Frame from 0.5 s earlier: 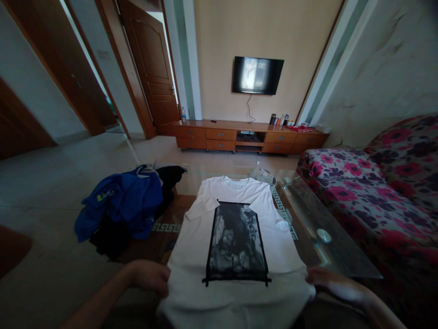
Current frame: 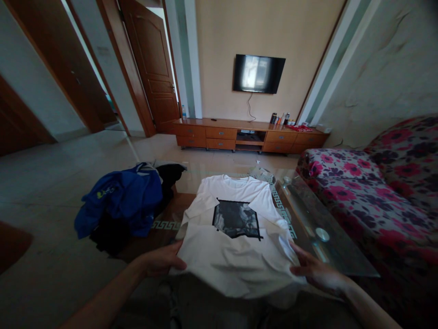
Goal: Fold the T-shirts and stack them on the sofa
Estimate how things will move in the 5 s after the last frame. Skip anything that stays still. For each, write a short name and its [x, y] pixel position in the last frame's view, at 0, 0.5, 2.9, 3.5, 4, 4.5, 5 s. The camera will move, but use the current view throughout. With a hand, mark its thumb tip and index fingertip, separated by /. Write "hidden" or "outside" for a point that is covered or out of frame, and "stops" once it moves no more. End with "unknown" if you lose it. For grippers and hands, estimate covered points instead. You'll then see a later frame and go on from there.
left hand: [185, 268]/[199, 241] [191, 234]/[191, 214] unknown
right hand: [296, 268]/[286, 239] [297, 242]/[293, 225] unknown

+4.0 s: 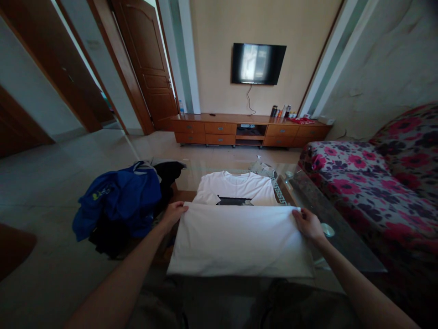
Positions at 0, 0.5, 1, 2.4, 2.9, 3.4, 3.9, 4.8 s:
white T-shirt with dark print: [240, 228] [240, 228] [238, 227] [238, 213] stops
left hand: [189, 207]/[189, 208] [189, 207]/[188, 208] [188, 204]/[187, 206] [214, 212]/[213, 204] [221, 225]/[220, 210] [235, 242]/[235, 219] [240, 241]/[242, 218] [203, 230]/[198, 213]
right hand: [294, 212]/[295, 216] [294, 212]/[294, 214] [291, 209]/[293, 211] [265, 214]/[267, 205] [260, 223]/[262, 209] [250, 234]/[252, 215] [233, 233]/[235, 215] [278, 230]/[280, 216]

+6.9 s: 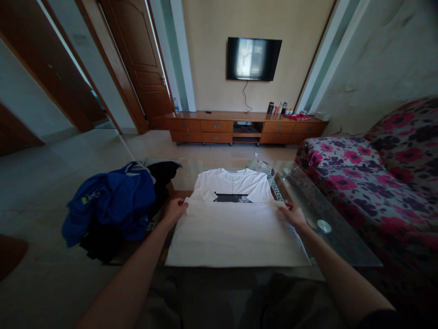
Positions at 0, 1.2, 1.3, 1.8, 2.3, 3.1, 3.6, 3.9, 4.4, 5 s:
left hand: [187, 204]/[187, 203] [185, 201]/[189, 194] [188, 203]/[190, 195] [216, 223]/[219, 210] [231, 258]/[234, 227] [202, 217]/[199, 203] [194, 216]/[191, 204] [192, 208]/[188, 198] [196, 182]/[193, 178] [201, 176]/[201, 175]

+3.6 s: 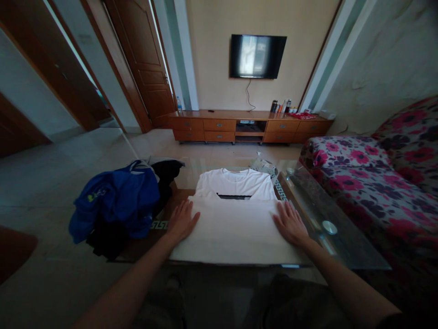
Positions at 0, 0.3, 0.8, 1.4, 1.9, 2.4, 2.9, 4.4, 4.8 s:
white T-shirt with dark print: [238, 220] [238, 220] [237, 224] [235, 225] [239, 218] [239, 230] stops
left hand: [198, 215]/[194, 203] [196, 208]/[191, 197] [199, 181]/[196, 177] [204, 175]/[204, 174] [196, 175]/[198, 174] [191, 242]/[197, 232] [213, 237]/[217, 228] [193, 259]/[202, 253] [190, 219]/[183, 222]
right hand: [275, 218]/[279, 205] [276, 211]/[280, 200] [267, 180]/[269, 175] [265, 174]/[264, 173] [283, 177]/[281, 177] [288, 242]/[281, 230] [272, 238]/[268, 228] [288, 249]/[283, 249] [285, 214]/[288, 219]

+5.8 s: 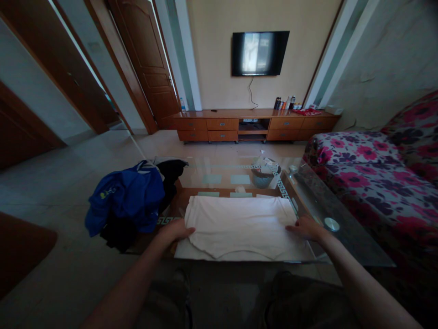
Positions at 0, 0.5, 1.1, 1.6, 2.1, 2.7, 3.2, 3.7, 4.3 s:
left hand: [193, 230]/[184, 234] [199, 240]/[189, 250] [188, 246]/[186, 246] [229, 221]/[228, 207] [237, 211]/[235, 199] [222, 210]/[217, 196] [209, 206]/[208, 196] [223, 227]/[224, 210] [233, 248]/[236, 220]
right hand: [287, 227]/[299, 236] [296, 240]/[303, 246] [298, 241]/[306, 247] [254, 218]/[252, 206] [235, 208]/[235, 195] [261, 208]/[264, 197] [269, 205]/[275, 195] [255, 222]/[257, 206] [243, 248]/[241, 218]

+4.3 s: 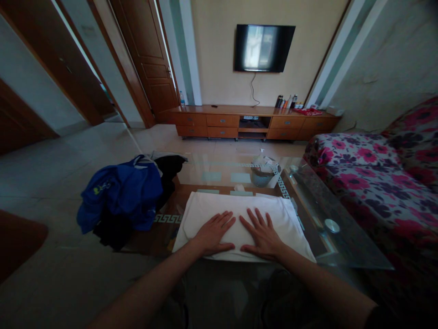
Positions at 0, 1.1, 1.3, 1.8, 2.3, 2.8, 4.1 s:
left hand: [233, 249]/[237, 220] [216, 219]/[213, 201] [208, 208]/[203, 195] [207, 208]/[204, 194] [212, 210]/[208, 196] [215, 213]/[214, 198] [202, 248]/[203, 250]
right hand: [243, 249]/[242, 218] [271, 216]/[275, 201] [273, 211]/[279, 198] [275, 208]/[284, 198] [267, 210]/[273, 198] [258, 217]/[261, 203] unknown

